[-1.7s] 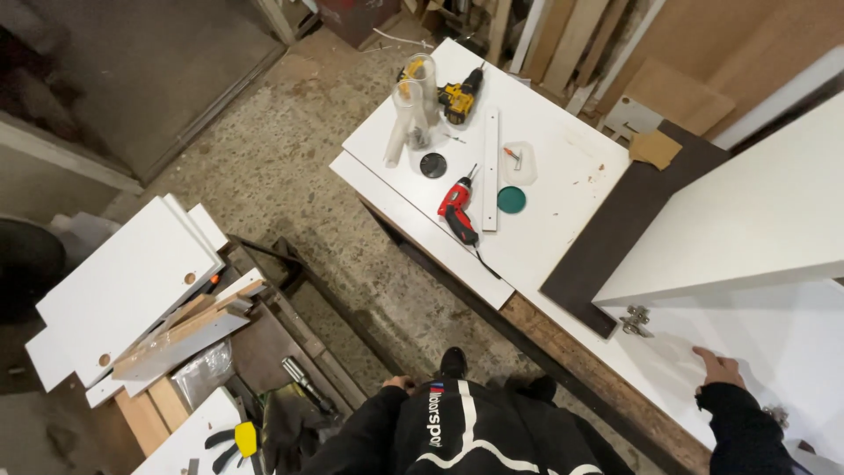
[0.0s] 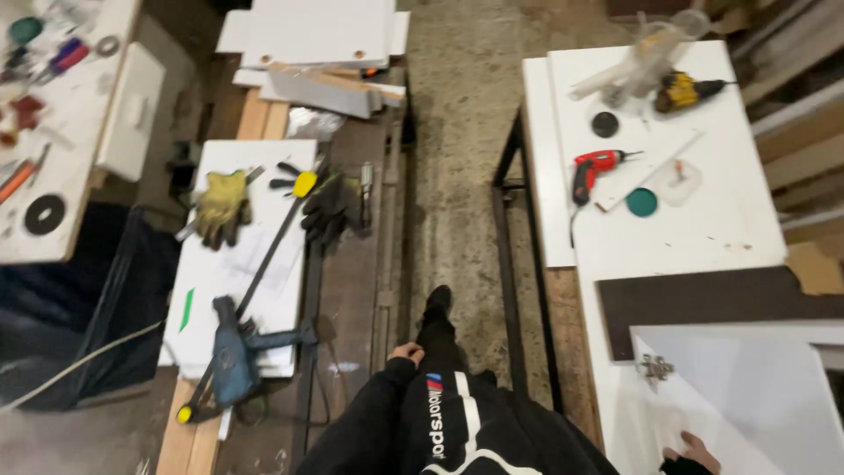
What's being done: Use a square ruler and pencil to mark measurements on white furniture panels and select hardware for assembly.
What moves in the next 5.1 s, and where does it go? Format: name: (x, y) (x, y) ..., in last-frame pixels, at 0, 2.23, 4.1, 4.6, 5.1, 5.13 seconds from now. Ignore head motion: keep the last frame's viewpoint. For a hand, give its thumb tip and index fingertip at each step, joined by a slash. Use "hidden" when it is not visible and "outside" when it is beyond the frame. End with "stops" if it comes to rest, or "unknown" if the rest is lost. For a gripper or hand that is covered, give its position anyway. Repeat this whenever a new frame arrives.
left hand: (428, 349)/(425, 346) (622, 151)/(629, 153) unknown

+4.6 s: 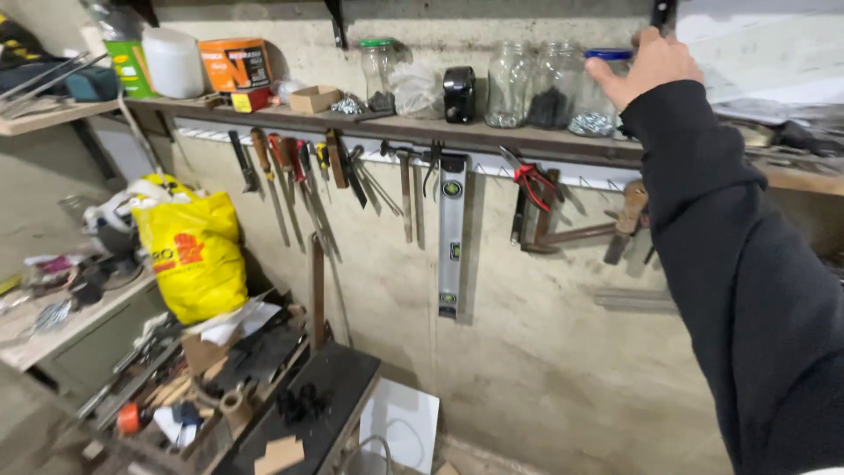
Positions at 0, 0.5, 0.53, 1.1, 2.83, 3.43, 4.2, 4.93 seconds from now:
glass jar of screws: (599, 98) (505, 53) (497, 58) (538, 294) outside hidden hidden hidden
blue jar lid: (609, 54) (621, 69) (618, 85) (585, 286) hidden hidden hidden hidden
right hand: (595, 65)/(641, 41) (597, 96)/(637, 80) (595, 107)/(634, 93) (559, 285)/(574, 260) unknown

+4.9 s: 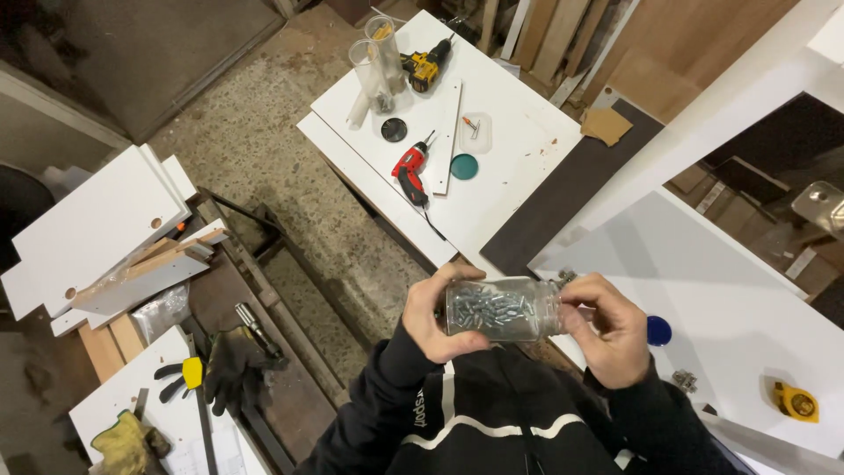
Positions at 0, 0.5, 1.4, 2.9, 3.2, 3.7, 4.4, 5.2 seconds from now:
glass jar of screws: (504, 310) (506, 300) (567, 321) (591, 328) (582, 328) (555, 319) (541, 319) (556, 321)
blue jar lid: (657, 330) (657, 330) (657, 330) (657, 330) (657, 330) (657, 330) (656, 312) (681, 304)
metal drill bit: hidden hidden hidden (532, 296) (525, 296) (494, 295) (482, 297) (502, 294)
left hand: (487, 343)/(479, 274) (491, 325)/(487, 263) (545, 318)/(549, 277) (549, 303)/(564, 287) (544, 300)/(559, 289) (511, 293)/(534, 285) (493, 294)/(518, 286) (514, 292)/(537, 288)
right hand: (574, 303)/(566, 287) (540, 319)/(522, 288) (615, 359)/(580, 345) (676, 327)/(663, 335) (679, 334)/(687, 327) (689, 325)/(682, 327) (640, 329)/(668, 325) (723, 313)/(724, 302)

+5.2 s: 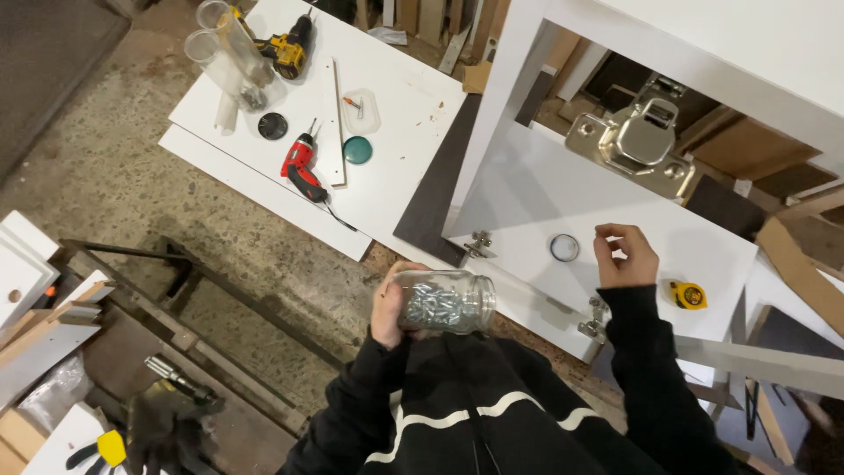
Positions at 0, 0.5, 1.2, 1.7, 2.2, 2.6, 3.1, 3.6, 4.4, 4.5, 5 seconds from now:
glass jar of screws: (444, 301) (468, 313) (463, 300) (484, 304) (497, 315) (476, 307) (482, 320) (589, 341) outside outside outside
left hand: (393, 285)/(424, 271) (447, 300)/(451, 269) (448, 274)/(456, 256) (463, 274)/(473, 262) (467, 278)/(483, 273) (429, 273)/(458, 275) (428, 284)/(459, 289) (516, 289)/(537, 314) (562, 325)/(552, 318) (564, 326)/(557, 318) (528, 324)/(536, 325)
right hand: (599, 245)/(597, 234) (496, 317)/(474, 301) (526, 310)/(495, 301) (532, 319)/(511, 310) (541, 335)/(516, 331) (590, 247)/(580, 251) (583, 242)/(582, 235) (551, 366)/(588, 310) (821, 469)/outside (842, 466)/outside (835, 445)/outside

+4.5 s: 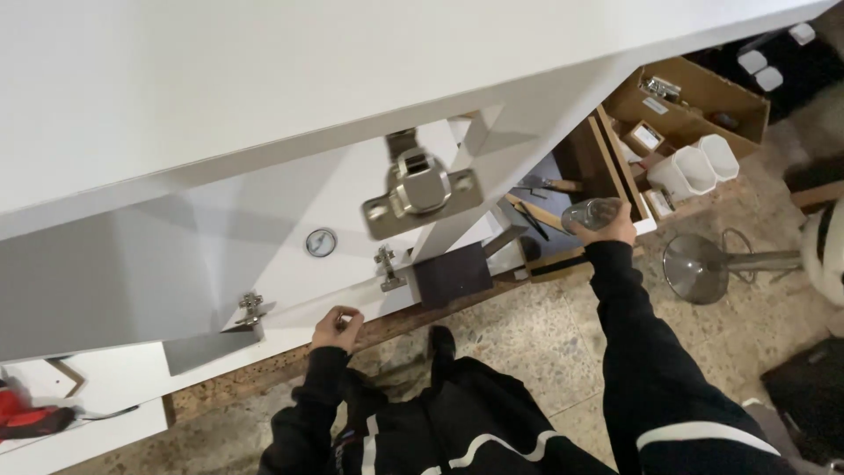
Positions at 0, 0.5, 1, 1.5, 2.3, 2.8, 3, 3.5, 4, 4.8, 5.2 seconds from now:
glass jar of screws: (592, 215) (582, 201) (531, 231) hidden hidden hidden hidden hidden hidden hidden hidden
small silver screw: hidden hidden (299, 267) (299, 267) outside outside outside outside outside outside outside
left hand: (362, 320)/(358, 317) (338, 349)/(347, 341) (300, 389)/(298, 364) (217, 449)/(217, 417) outside outside outside outside outside outside outside
right hand: (569, 222)/(608, 202) (558, 213)/(591, 192) (319, 272)/(311, 267) (310, 257)/(309, 252) outside outside outside outside outside outside outside

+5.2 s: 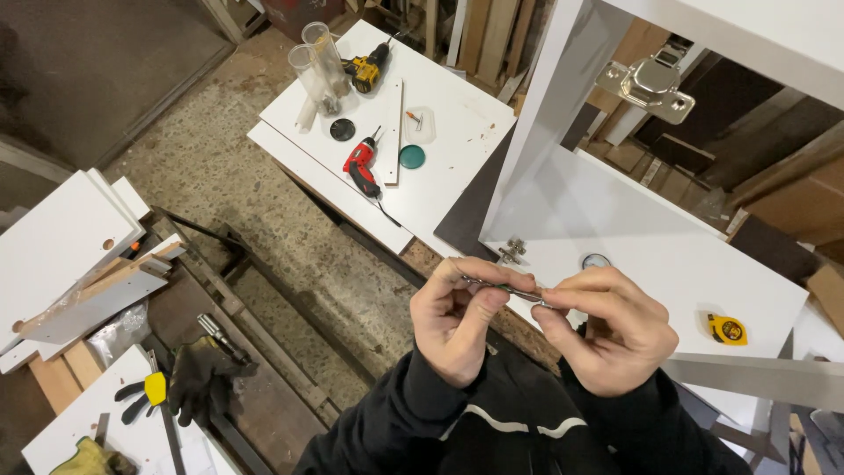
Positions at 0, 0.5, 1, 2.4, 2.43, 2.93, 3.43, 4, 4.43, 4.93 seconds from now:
metal drill bit: (504, 288) (507, 292) (506, 293) (451, 317) (441, 321) (269, 400) (105, 377) outside outside (20, 474)
left hand: (498, 287)/(500, 277) (495, 290)/(492, 279) (500, 293)/(496, 283) (439, 314)/(437, 307) (433, 317)/(430, 311) (261, 393)/(266, 393) (92, 384)/(103, 373) outside unknown
right hand: (539, 305)/(553, 289) (539, 301)/(553, 284) (543, 302)/(557, 284) (507, 297)/(502, 291) (500, 296)/(494, 292) (266, 333)/(277, 344) (140, 315)/(146, 321) (13, 377)/(31, 373) outside outside

